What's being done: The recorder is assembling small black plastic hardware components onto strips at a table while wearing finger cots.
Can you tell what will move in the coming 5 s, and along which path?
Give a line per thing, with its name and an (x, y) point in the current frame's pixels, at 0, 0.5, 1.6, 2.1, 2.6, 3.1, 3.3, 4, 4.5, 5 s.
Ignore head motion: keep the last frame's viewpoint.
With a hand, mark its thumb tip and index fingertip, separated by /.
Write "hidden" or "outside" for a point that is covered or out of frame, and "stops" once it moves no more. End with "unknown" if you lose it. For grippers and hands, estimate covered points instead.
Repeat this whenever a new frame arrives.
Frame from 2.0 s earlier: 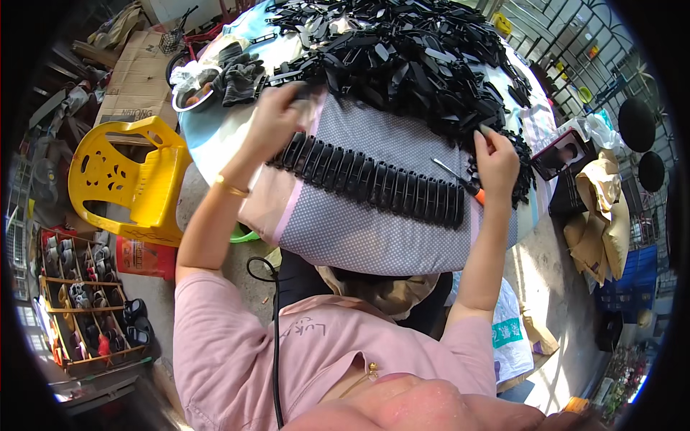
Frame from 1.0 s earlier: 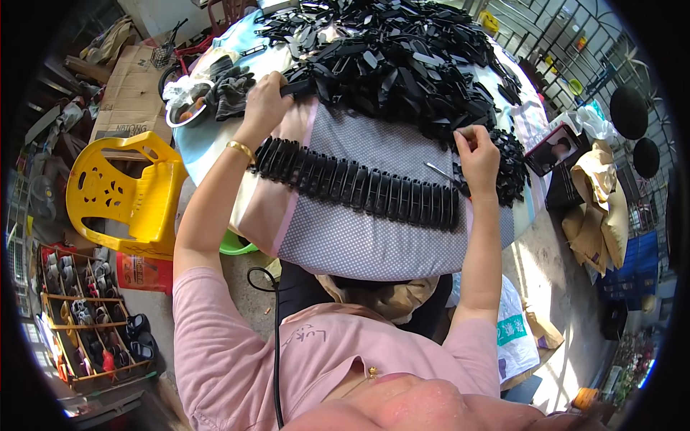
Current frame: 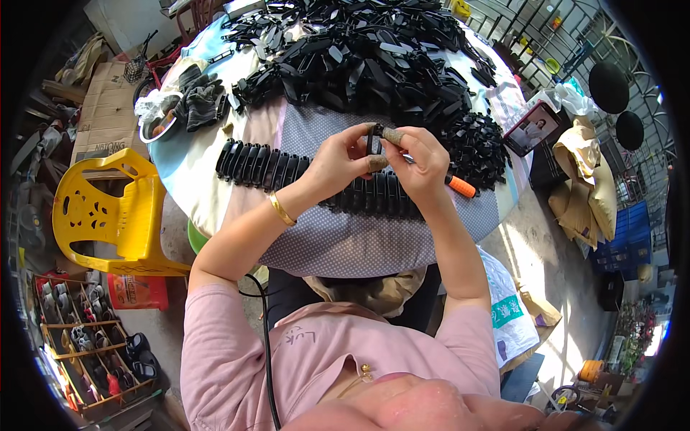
black plastic clip: (374, 145) (368, 150) (219, 156) stops
black plastic clip: hidden hidden hidden (212, 93) (377, 137) (376, 153) (375, 152) (370, 142) (446, 202) (448, 205)
left hand: (380, 159)/(378, 134) (370, 148)/(379, 135) (215, 144)/(218, 145) (217, 101)/(207, 100) (377, 146)/(385, 125) (377, 149)/(387, 128) (374, 147)/(386, 130) (367, 136)/(377, 124) (379, 173)/(381, 159) (381, 184)/(386, 164)
right hand: (387, 141)/(391, 135) (382, 144)/(390, 138) (429, 149)/(433, 145) (416, 127)/(415, 117) (393, 138)/(394, 130) (388, 142)/(391, 138) (387, 145)/(391, 140) (376, 155)/(378, 137) (444, 201)/(451, 187) (459, 182)/(460, 171)

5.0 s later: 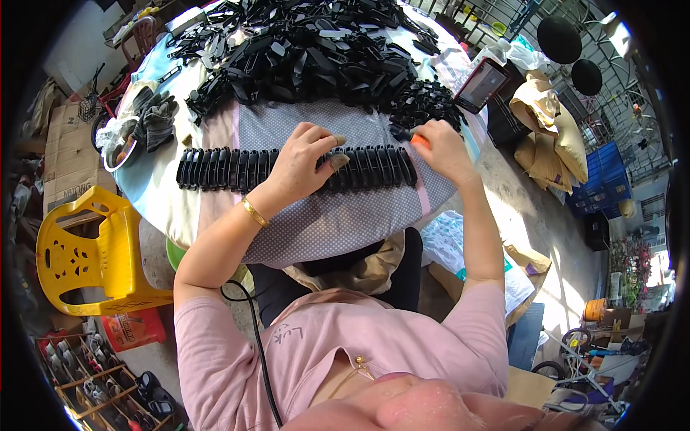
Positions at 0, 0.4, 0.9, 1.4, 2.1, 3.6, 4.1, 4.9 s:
orange-handled screwdriver: (412, 137) (455, 132) (414, 135) (417, 83) (377, 91) (356, 92) (344, 104) (314, 105)
left hand: (340, 160)/(341, 141) (385, 125)/(380, 110) (446, 106)/(439, 104) (442, 111)/(434, 120) (422, 100)/(415, 115) (384, 98)/(388, 107) (382, 93)/(382, 102) (364, 89)/(365, 101)
right hand: (416, 146)/(416, 136) (445, 115)/(434, 113) (412, 105)/(402, 119) (416, 114)/(409, 116) (394, 111)/(388, 113) (353, 115)/(350, 117) (357, 103)/(351, 113) (338, 105)/(334, 115)

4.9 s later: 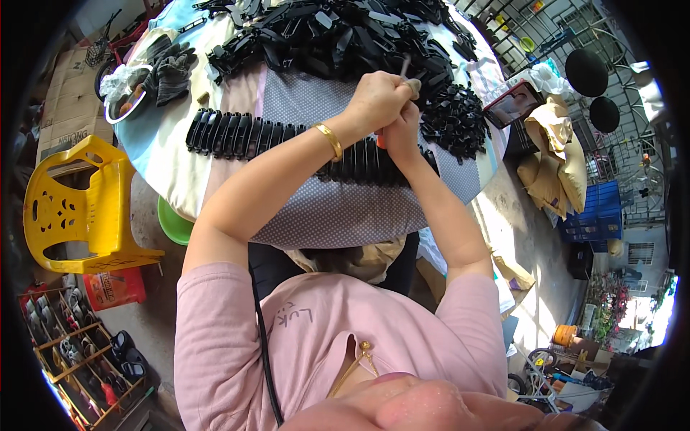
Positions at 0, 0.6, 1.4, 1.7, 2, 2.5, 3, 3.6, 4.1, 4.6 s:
orange-handled screwdriver: (392, 103) (374, 101) (367, 94) (364, 96) (365, 101) (353, 96) (343, 93) (327, 82) (322, 84) (298, 77)
left hand: (412, 85)/(407, 96) (392, 79)/(391, 90) (380, 77)/(384, 86) (385, 79)/(387, 90) (382, 81)/(385, 89) (373, 76)/(374, 85) (360, 74)/(362, 82) (345, 60)/(348, 67) (333, 63)/(339, 72) (316, 56)/(321, 65)
right hand: (381, 94)/(374, 103) (363, 90)/(355, 103) unknown

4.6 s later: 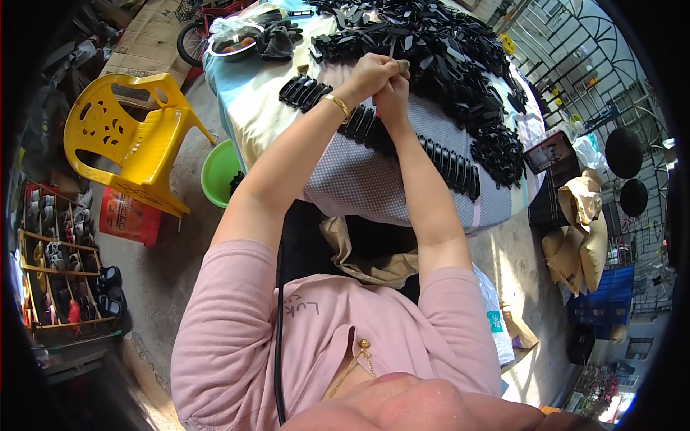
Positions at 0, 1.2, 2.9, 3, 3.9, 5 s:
orange-handled screwdriver: (384, 78) (376, 75) (342, 60) (342, 61) (323, 59) (305, 48)
left hand: (401, 67)/(402, 75) (391, 57)/(392, 69) (354, 45)/(358, 56) (353, 44)/(358, 55) (334, 38)/(340, 47) (315, 36)/(322, 43)
right hand: (379, 71)/(372, 82) (368, 66)/(361, 78) (333, 54)/(328, 66) (333, 54)/(327, 66) (314, 46)/(311, 58) (297, 39)/(294, 55)

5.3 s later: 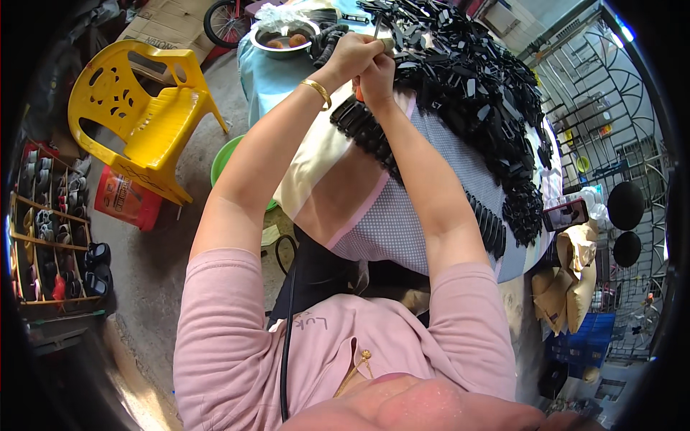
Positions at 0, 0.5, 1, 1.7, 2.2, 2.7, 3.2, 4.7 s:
orange-handled screwdriver: (368, 60) (363, 65) (421, 138) stops
bunch of black plastic clips: (478, 219) (478, 219) (478, 219) (480, 265) (453, 295) hidden hidden hidden
bunch of black plastic clips: (359, 127) (359, 127) (359, 127) (359, 127) (359, 127) (367, 139) (379, 164) hidden
left hand: (380, 44)/(385, 54) (381, 37)/(380, 43) (416, 169)/(410, 145) (449, 250)/(466, 220) (407, 310)/(430, 301) (374, 117)/(368, 100) (407, 167)/(398, 139) (424, 280)/(450, 269)
right hand: (357, 47)/(353, 62) (354, 48)/(349, 58) (446, 137)/(450, 125) (464, 253)/(481, 242) (425, 306)/(445, 290) (414, 270)/(437, 229) (407, 226)/(424, 191) (400, 297)/(408, 285)

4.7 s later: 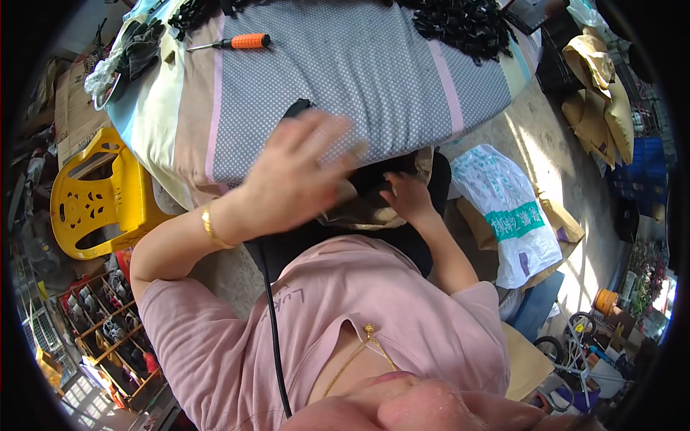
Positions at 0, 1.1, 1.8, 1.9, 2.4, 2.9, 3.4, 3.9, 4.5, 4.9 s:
black plastic clip: hidden hidden outside outside (330, 26) (353, 50) (349, 41) (359, 58) (354, 60) (376, 85)
left hand: (330, 181)/(350, 148) outside outside outside (333, 32)/(332, 1) (354, 66)/(364, 34) (345, 39)/(353, 20) (355, 49)/(369, 34) (349, 44)/(363, 40) (346, 43)/(358, 19)
right hand: (384, 194)/(388, 177) outside outside outside (419, 42)/(423, 36) (408, 41)/(405, 33) (374, 45)/(370, 32) (374, 46)/(377, 37) (357, 70)/(364, 54) (368, 95)/(378, 73)

